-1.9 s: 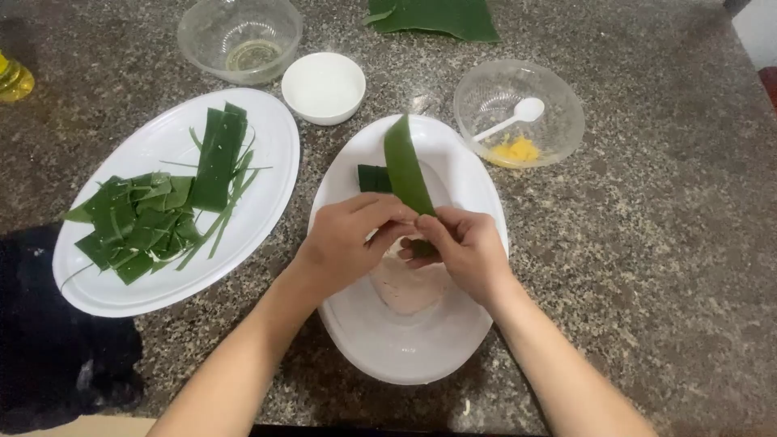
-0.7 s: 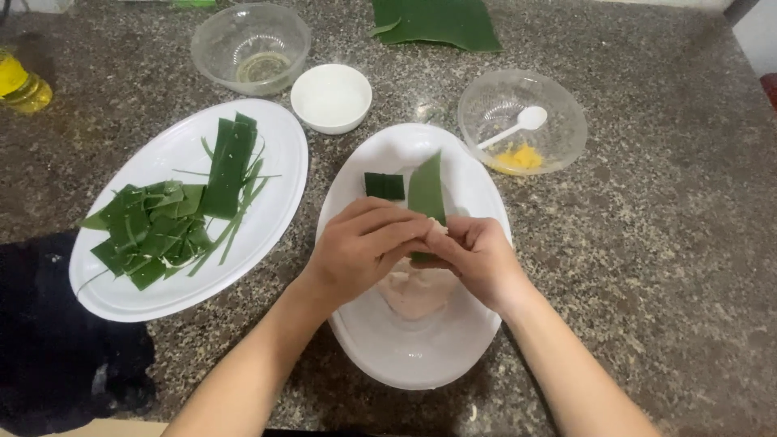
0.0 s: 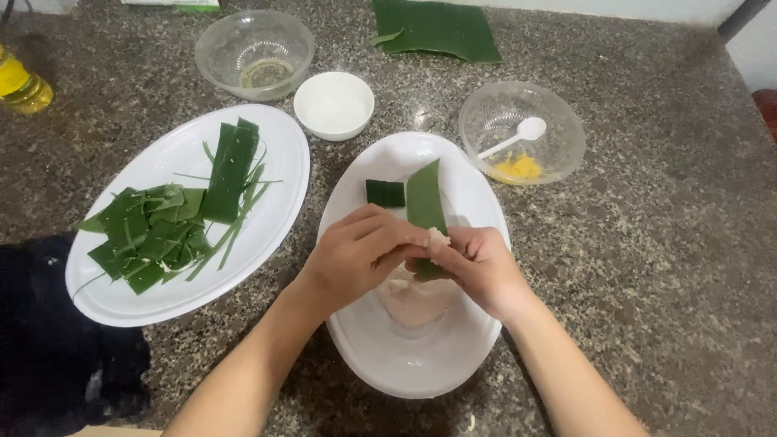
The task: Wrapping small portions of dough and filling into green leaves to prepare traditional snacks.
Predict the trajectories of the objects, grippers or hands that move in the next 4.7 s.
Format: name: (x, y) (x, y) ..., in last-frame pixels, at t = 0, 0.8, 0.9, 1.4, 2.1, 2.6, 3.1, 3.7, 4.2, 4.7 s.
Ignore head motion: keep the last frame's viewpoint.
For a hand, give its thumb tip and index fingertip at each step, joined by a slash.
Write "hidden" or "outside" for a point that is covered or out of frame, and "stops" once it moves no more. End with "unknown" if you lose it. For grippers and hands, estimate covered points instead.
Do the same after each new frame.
long green leaf strip: (426, 214) (435, 214) (423, 209) (416, 229) (420, 232) (441, 207) (444, 194) (398, 212) (395, 226) (377, 229)
small portion of white dough: (437, 238) (449, 231) (443, 239) (436, 254) (434, 262) (460, 228) (459, 222) (434, 249) (431, 246) (424, 251)
left hand: (430, 248)/(427, 244) (408, 298)/(401, 287) (411, 303)/(404, 289) (429, 264)/(436, 255) (431, 258)/(429, 259) (412, 293)/(409, 285) (424, 306)/(405, 297) (434, 250)/(424, 247) (418, 249)/(419, 236) (417, 243)/(421, 238)
right hand: (426, 240)/(419, 256) (439, 232)/(430, 247) (433, 241)/(426, 254) (411, 261)/(417, 274) (422, 246)/(422, 285) (466, 219)/(450, 232) (469, 217)/(454, 233) (438, 239)/(428, 255) (427, 253)/(419, 248) (423, 268)/(417, 244)

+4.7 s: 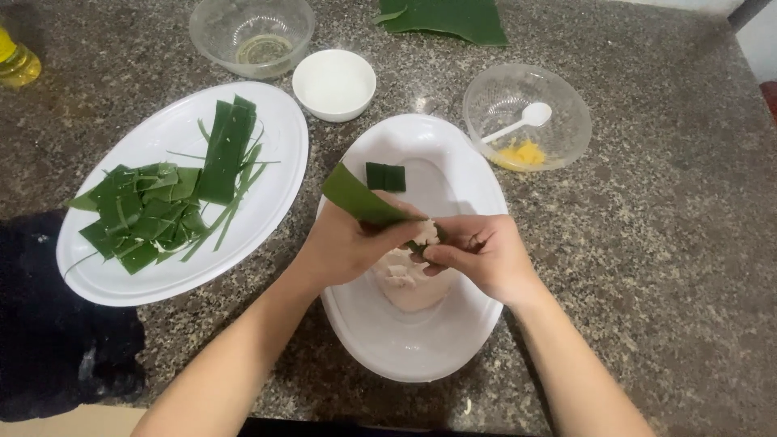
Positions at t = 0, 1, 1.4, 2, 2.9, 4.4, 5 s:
long green leaf strip: (379, 210) (387, 215) (385, 218) (384, 219) (388, 217) (393, 198) (394, 192)
left hand: (420, 224)/(424, 220) (436, 233)/(434, 228) (437, 228)/(432, 220) (425, 228)/(428, 216) (430, 228)/(427, 220) (425, 232)/(412, 221) (416, 239)/(412, 220)
right hand: (424, 251)/(419, 227) (426, 243)/(427, 230) (423, 244)/(424, 231) (434, 231)/(425, 224) (439, 224)/(431, 220) (437, 222)/(428, 214) (429, 221)/(422, 210)

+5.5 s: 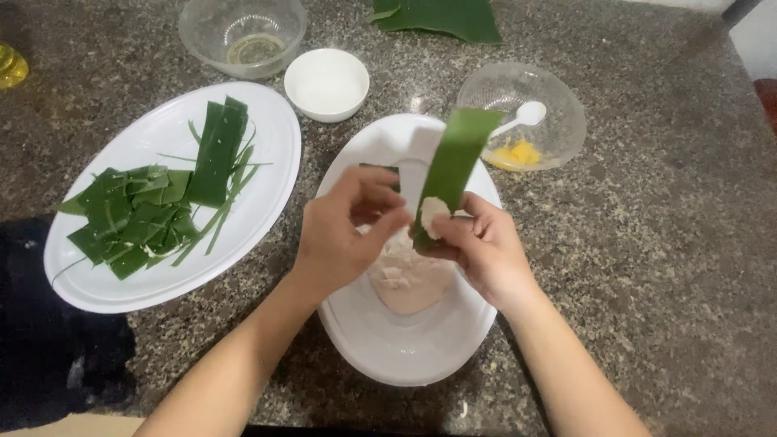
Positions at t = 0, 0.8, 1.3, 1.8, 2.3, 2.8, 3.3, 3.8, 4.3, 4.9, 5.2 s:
long green leaf strip: (452, 172) (475, 168) (482, 162) (484, 166) (483, 169) (481, 172) (494, 190) (550, 176) (510, 187) (483, 192) (481, 189)
small portion of white dough: (433, 215) (444, 201) (451, 198) (449, 199) (447, 200) (445, 203) (444, 217) (501, 188) (456, 209) (432, 215) (432, 220)
left hand: (409, 215)/(396, 183) (411, 222)/(410, 219) (424, 226)/(424, 209) (410, 214)/(412, 216) (419, 215)/(418, 217) (424, 219)/(418, 211) (424, 219)/(421, 223) (393, 205)/(392, 206) (398, 201)/(405, 192) (420, 222)/(423, 217) (416, 222)/(416, 222)
right hand: (435, 217)/(429, 199) (446, 208)/(444, 205) (459, 208)/(456, 202) (453, 205)/(450, 197) (448, 206)/(442, 197) (450, 210)/(444, 198) (464, 200)/(438, 213) (536, 170)/(493, 184) (482, 191)/(446, 202) (433, 225)/(429, 232) (436, 229)/(432, 235)

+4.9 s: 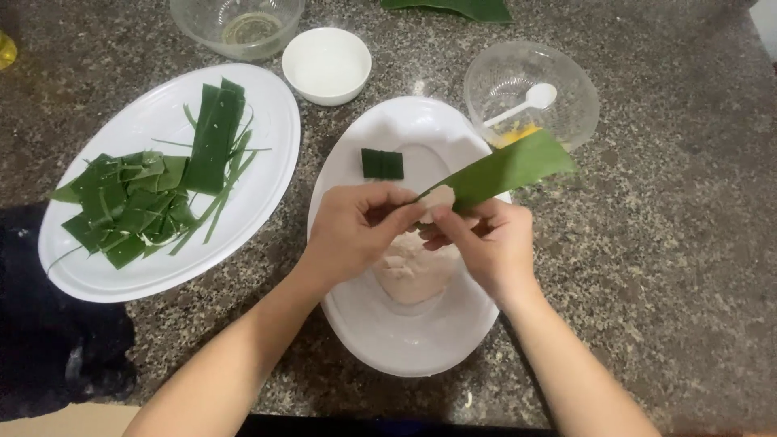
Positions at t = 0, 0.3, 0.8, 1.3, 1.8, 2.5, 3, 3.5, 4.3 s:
long green leaf strip: (490, 177) (488, 174) (468, 162) (451, 167) (461, 166) (466, 157) (459, 157) (465, 158) (418, 180)
small portion of white dough: (436, 202) (436, 207) (434, 201) (424, 213) (429, 212) (435, 204) (429, 207) (432, 209) (435, 225)
left hand: (423, 209)/(427, 204) (419, 209)/(419, 209) (420, 207)/(419, 213) (415, 209)/(412, 209) (417, 206)/(420, 209) (421, 232)/(421, 196) (432, 235)/(426, 201) (436, 248)/(426, 200) (428, 220)/(422, 226)
right hand: (437, 212)/(433, 220) (440, 216)/(436, 223) (421, 223)/(427, 221) (418, 226)/(418, 239) (434, 219)/(424, 231) (440, 207)/(426, 226) (430, 212)/(423, 235) (429, 223)/(430, 240) (431, 229)/(448, 254)

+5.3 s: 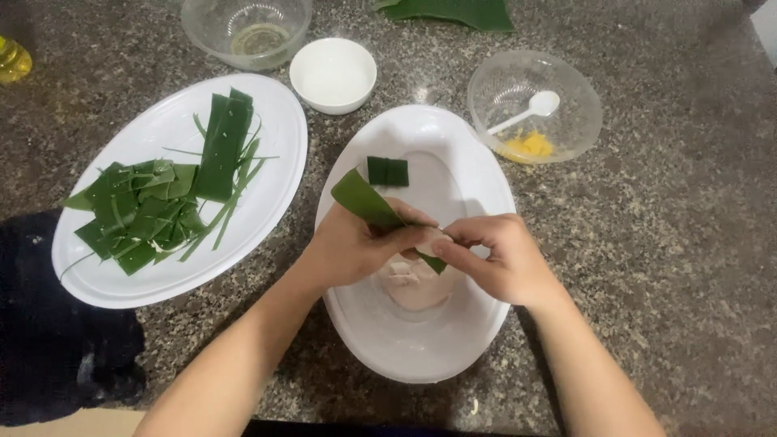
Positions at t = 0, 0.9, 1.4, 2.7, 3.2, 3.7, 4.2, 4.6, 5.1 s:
long green leaf strip: (384, 215) (413, 215) (404, 213) (417, 206) (441, 204) (653, 133) (666, 140) (674, 140) (593, 133)
small portion of white dough: (431, 240) (443, 236) (441, 236) (434, 243) (443, 245) (608, 156) (629, 153) (636, 153) (560, 165)
left hand: (427, 233)/(434, 225) (433, 229)/(430, 235) (429, 225)/(426, 232) (422, 219)/(418, 241) (422, 214)/(425, 241) (388, 224)/(401, 252) (403, 205)/(425, 215) (431, 219)/(427, 224) (514, 104)/(490, 93)
right hand: (439, 243)/(441, 258) (451, 225)/(443, 237) (457, 223)/(448, 245) (446, 228)/(456, 256) (452, 228)/(464, 256) (650, 149)/(604, 145) (670, 148)/(624, 156) (681, 149)/(629, 155) (595, 141)/(556, 155)

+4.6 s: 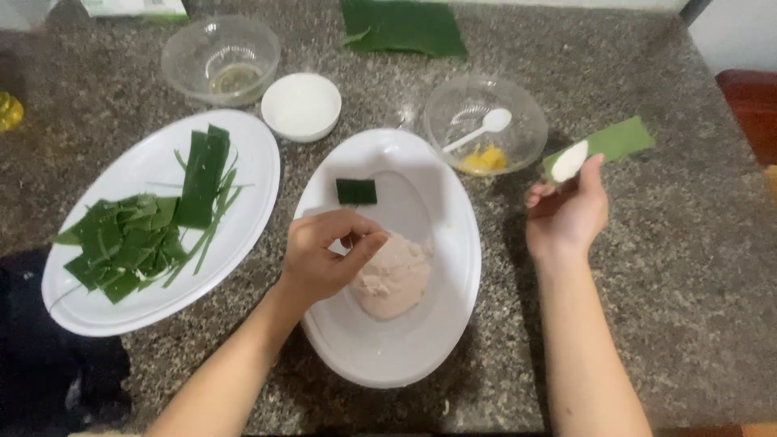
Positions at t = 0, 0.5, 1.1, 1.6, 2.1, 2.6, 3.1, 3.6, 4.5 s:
long green leaf strip: (599, 148) (532, 146) (536, 146) (533, 148) (533, 147) (539, 144) (540, 141) (490, 153) (468, 173)
small portion of white dough: (569, 161) (507, 176) (511, 174) (511, 174) (512, 172) (517, 170) (515, 169) (473, 195) (464, 208)
white plastic spoon: (482, 130) (486, 130) (445, 115) (454, 142) (454, 151) (446, 152) (437, 127) (424, 167) (416, 184)
clear bowl with yellow filling: (486, 125) (486, 125) (495, 116) (501, 113) (487, 113) (476, 116) (472, 114) (465, 105) (465, 105)
small dab of yellow filling: hidden hidden hidden hidden hidden hidden hidden (478, 173) (465, 196)
left hand: (384, 232)/(381, 237) (461, 124)/(441, 116) (422, 112)/(418, 93) (454, 127)/(457, 131) (457, 136)/(453, 146) (422, 121)/(425, 134) (385, 120)/(388, 113) (344, 172)/(345, 164) (343, 183)/(343, 174)
right hand: (604, 156)/(565, 164) (533, 153)/(504, 167) (544, 151)/(511, 165) (541, 152)/(509, 163) (545, 148)/(513, 155) (550, 144)/(518, 151) (550, 143)/(517, 150) (498, 166)/(468, 177) (483, 173)/(458, 190)

